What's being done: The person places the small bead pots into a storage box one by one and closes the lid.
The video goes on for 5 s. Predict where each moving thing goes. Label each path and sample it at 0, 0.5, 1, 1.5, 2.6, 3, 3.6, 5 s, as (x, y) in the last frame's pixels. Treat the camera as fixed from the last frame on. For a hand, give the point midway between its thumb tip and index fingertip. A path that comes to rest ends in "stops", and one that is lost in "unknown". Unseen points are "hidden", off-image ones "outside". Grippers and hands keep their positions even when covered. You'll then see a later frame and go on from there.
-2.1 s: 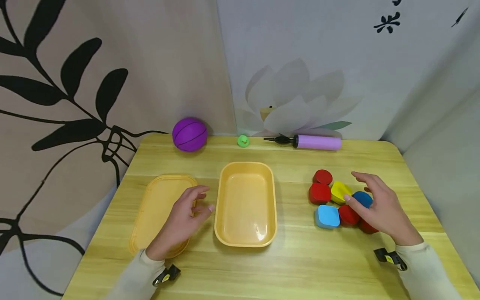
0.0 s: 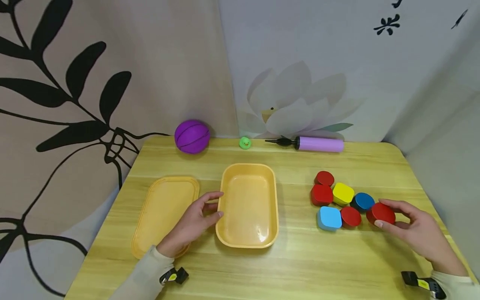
round red bead pot: (381, 214) (356, 194) (324, 184) (291, 188) (235, 219) (231, 228) stops
right hand: (373, 210) (347, 191) (315, 183) (281, 188) (226, 221) (223, 231) (227, 221) (303, 196)

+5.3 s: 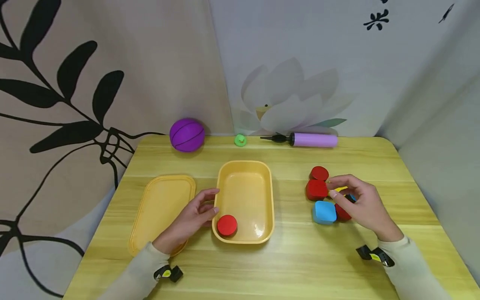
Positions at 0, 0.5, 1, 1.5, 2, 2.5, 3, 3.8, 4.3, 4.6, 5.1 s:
round blue bead pot: (352, 197) (352, 197) (356, 196) (358, 195) (357, 185) (331, 175) (296, 177) (251, 206) (246, 228) stops
right hand: (325, 188) (349, 183) (349, 189) (352, 192) (353, 182) (325, 173) (290, 176) (244, 207) (239, 230) (240, 230) (238, 225)

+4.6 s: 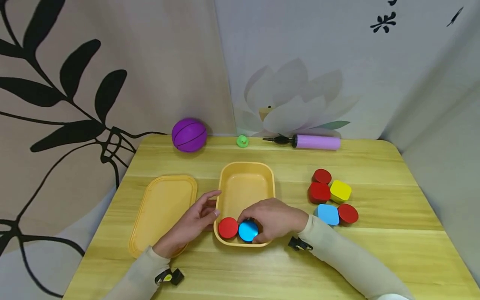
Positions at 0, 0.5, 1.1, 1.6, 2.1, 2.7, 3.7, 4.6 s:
round red bead pot: (347, 214) (347, 214) (347, 214) (347, 214) (347, 214) (347, 214) (346, 213) (345, 201)
right hand: (241, 233) (240, 227) (255, 209) (285, 194) (323, 190) (345, 200) (341, 212) (342, 200)

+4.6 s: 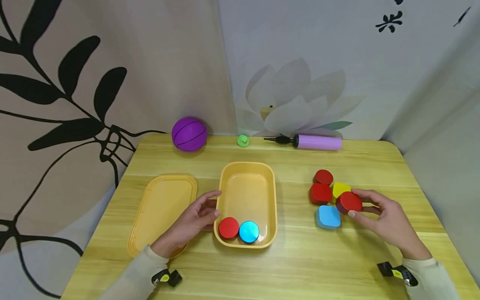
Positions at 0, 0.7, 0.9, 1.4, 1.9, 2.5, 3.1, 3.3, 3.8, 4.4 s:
round red bead pot: (349, 203) (317, 192) (306, 188) (275, 186) (245, 192) (231, 207) stops
right hand: (345, 202) (311, 191) (300, 187) (269, 186) (240, 193) (225, 207) (225, 207) (226, 203) (242, 199) (281, 186)

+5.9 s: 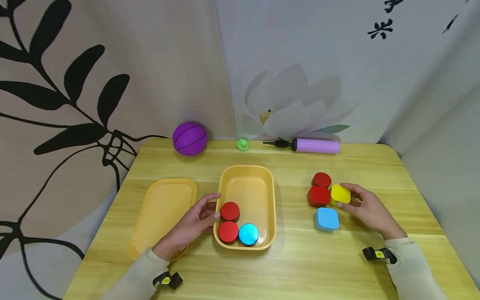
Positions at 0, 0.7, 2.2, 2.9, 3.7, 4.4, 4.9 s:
square yellow bead pot: (341, 196) (343, 194) (274, 182) (252, 204) (250, 214) stops
right hand: (333, 193) (337, 191) (269, 181) (246, 203) (243, 214) (253, 199) (287, 187)

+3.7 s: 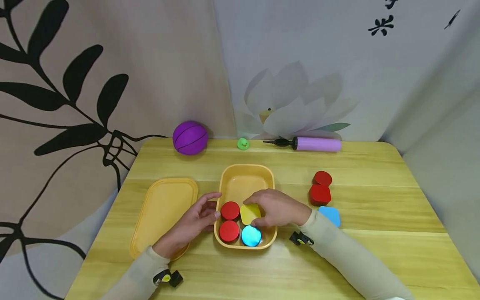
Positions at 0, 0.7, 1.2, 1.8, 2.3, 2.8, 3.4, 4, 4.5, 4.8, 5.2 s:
square light blue bead pot: (331, 216) (331, 216) (331, 216) (331, 216) (331, 216) (325, 216) (324, 217) (322, 207) (300, 192) (283, 185) (262, 180)
right hand: (244, 213) (254, 198) (287, 186) (319, 195) (327, 206) (323, 214) (321, 217) (319, 207) (299, 191) (282, 184) (258, 180)

